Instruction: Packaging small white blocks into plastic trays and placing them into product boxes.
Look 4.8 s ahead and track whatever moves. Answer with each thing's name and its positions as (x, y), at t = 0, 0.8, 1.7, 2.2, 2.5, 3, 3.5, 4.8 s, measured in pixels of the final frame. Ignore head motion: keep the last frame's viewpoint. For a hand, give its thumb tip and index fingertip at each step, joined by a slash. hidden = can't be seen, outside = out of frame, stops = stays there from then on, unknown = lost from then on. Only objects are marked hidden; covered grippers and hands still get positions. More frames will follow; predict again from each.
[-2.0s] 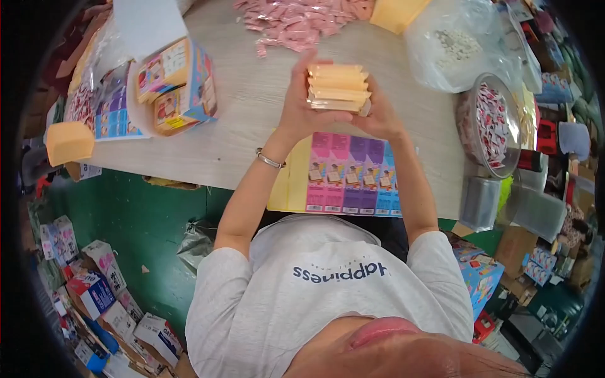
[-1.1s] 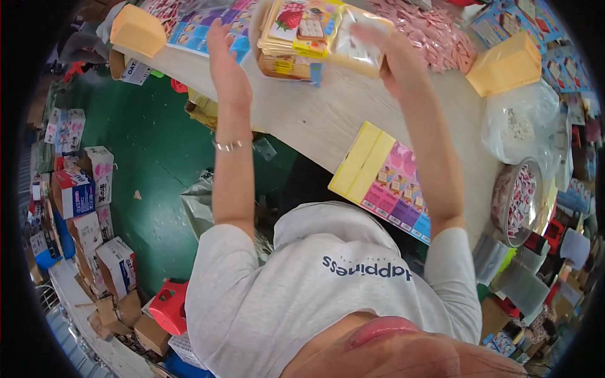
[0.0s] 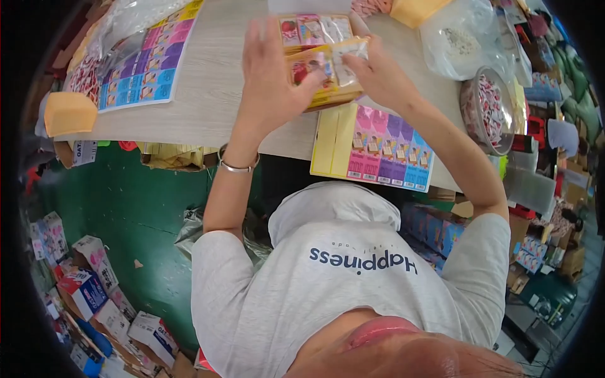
stack of wrapped, filled yellow trays: (326, 73) (317, 67) (305, 67) (307, 74) (297, 73) (382, 94) (383, 96) (369, 93)
blue product box with lid: (317, 57) (322, 55) (323, 53) (322, 55) (319, 53) (417, 76) stops
left hand: (302, 66)/(268, 23) (321, 90)/(340, 38) (324, 88)/(336, 38) (331, 53)/(296, 16) (270, 33)/(283, 25) (407, 49)/(392, 32) (428, 101)/(415, 47) (407, 58)/(406, 39)
right hand: (345, 52)/(362, 39) (367, 79)/(366, 72) (367, 83)/(373, 67) (332, 36)/(326, 19) (354, 31)/(334, 27) (441, 83)/(430, 70) (463, 80)/(456, 63) (431, 68)/(438, 54)

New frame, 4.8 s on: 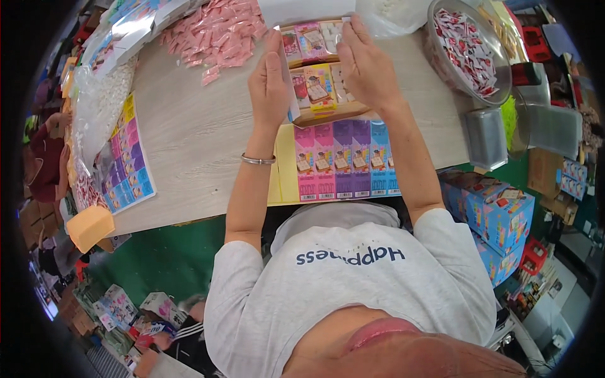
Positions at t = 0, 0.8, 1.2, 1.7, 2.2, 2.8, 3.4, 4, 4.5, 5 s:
blue product box with lid: (320, 71) (326, 73) (325, 79) (327, 78) (329, 83) (332, 88) (334, 101) (340, 104) (335, 93) (331, 77)
left hand: (297, 60)/(289, 36) (288, 51)/(285, 35) (285, 74)/(294, 48) (296, 153)/(305, 98) (317, 135)/(318, 80) (313, 146)/(301, 132) (298, 109)/(295, 92) (301, 105)/(286, 83) (315, 114)/(320, 98) (306, 119)/(295, 94)
right hand: (338, 48)/(344, 21) (346, 29)/(342, 19) (370, 42)/(349, 34) (386, 100)/(353, 85) (380, 140)/(355, 104) (374, 122)/(386, 91) (384, 91)/(380, 83) (389, 105)/(392, 93) (359, 113)/(347, 104) (377, 103)/(374, 80)

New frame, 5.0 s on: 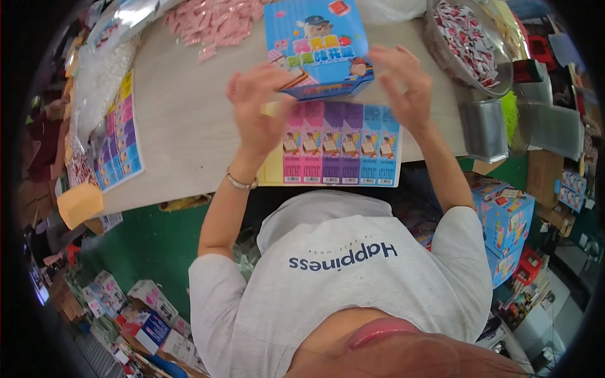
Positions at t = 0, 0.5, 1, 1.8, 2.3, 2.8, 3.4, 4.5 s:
blue product box with lid: (318, 47) (355, 56) (366, 119) (293, 90) (275, 83) (309, 70) (405, 141) (460, 282)
left hand: (291, 90)/(280, 64) (294, 103)/(270, 36) (322, 164)/(298, 85) (262, 119)/(252, 79) (243, 120)/(253, 82) (264, 108)/(254, 57) (362, 156)/(362, 102) (465, 283)/(460, 264)
right hand: (367, 75)/(364, 52) (387, 134)/(398, 49) (395, 167)/(389, 112) (345, 107)/(331, 70) (342, 124)/(333, 50) (363, 108)/(349, 76) (431, 196)/(420, 160) (450, 303)/(447, 297)

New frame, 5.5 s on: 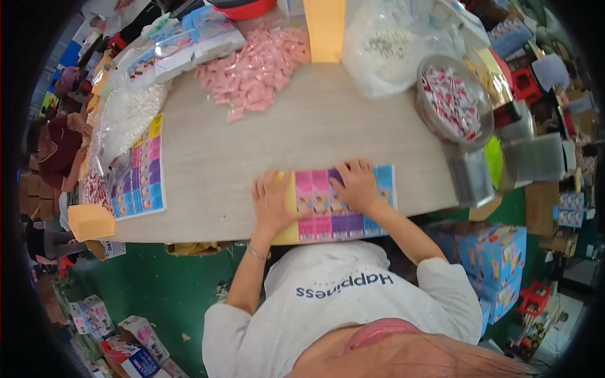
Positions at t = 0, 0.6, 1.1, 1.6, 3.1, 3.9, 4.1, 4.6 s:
yellow plastic compartment tray: hidden outside (339, 99) (351, 132) stops
yellow plastic compartment tray: hidden hidden outside outside (272, 133) stops
yellow plastic compartment tray: hidden hidden hidden hidden outside (400, 112) (390, 129) (382, 122)
yellow plastic compartment tray: hidden hidden hidden hidden hidden hidden (346, 69) (295, 118)
left hand: (309, 210)/(290, 172) (268, 64)/(264, 61) outside outside outside unknown
right hand: (333, 180)/(335, 165) outside (362, 115)/(364, 116) (364, 68)/(363, 55) outside (402, 140)/(403, 137) (393, 153)/(393, 150) (384, 148)/(383, 144)

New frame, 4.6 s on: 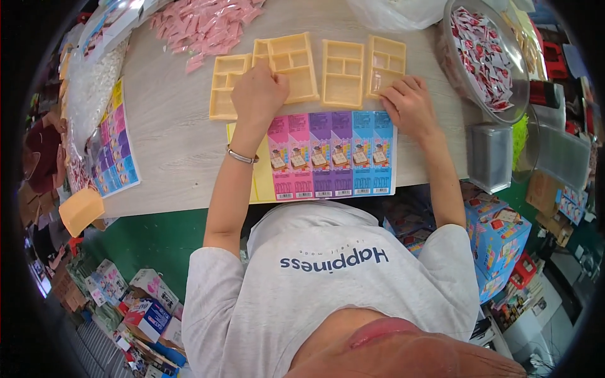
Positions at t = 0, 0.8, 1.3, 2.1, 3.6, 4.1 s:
yellow plastic compartment tray: (343, 74) (343, 74) (331, 74) stops
yellow plastic compartment tray: (295, 68) (304, 66) (282, 68) stops
yellow plastic compartment tray: (267, 61) (245, 79) stops
left hand: (279, 74)/(269, 77) (321, 84)/(314, 45) (355, 101)/(349, 53) (371, 103)/(370, 61) (373, 104)/(376, 73) (380, 121)/(373, 75)
right hand: (385, 99)/(385, 95) (385, 99)/(383, 94) (386, 44)/(388, 31) outside (394, 82)/(396, 77) (399, 67)/(394, 66)

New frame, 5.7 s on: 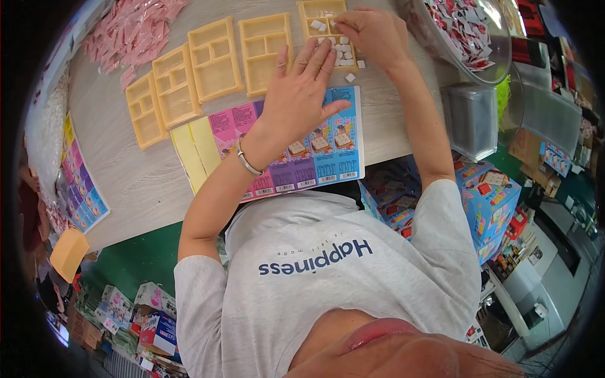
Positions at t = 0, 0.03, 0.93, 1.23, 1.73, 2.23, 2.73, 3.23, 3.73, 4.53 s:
handful of small white blocks: (340, 52) (339, 52) (325, 49) stops
few small white blocks: (361, 64) (361, 64) (360, 54) (367, 60) (353, 70) (315, 76) (353, 57) (278, 71) (272, 80) (278, 79)
left hand: (347, 101)/(329, 49) (345, 99)/(326, 48) (326, 26)/(323, 21) (313, 25)/(310, 26) (307, 19)/(305, 20) (272, 77)/(268, 75) (268, 79)/(265, 74) (272, 82)/(264, 48) (277, 90)/(272, 54) (285, 88)/(264, 46)
right hand: (338, 28)/(339, 18) (338, 28)/(340, 18) (360, 63)/(362, 42) (357, 64)/(364, 53) (344, 73)/(355, 68) (321, 73)/(325, 66) (343, 54)/(345, 44) (284, 70)/(282, 58) (364, 43)/(362, 28) outside

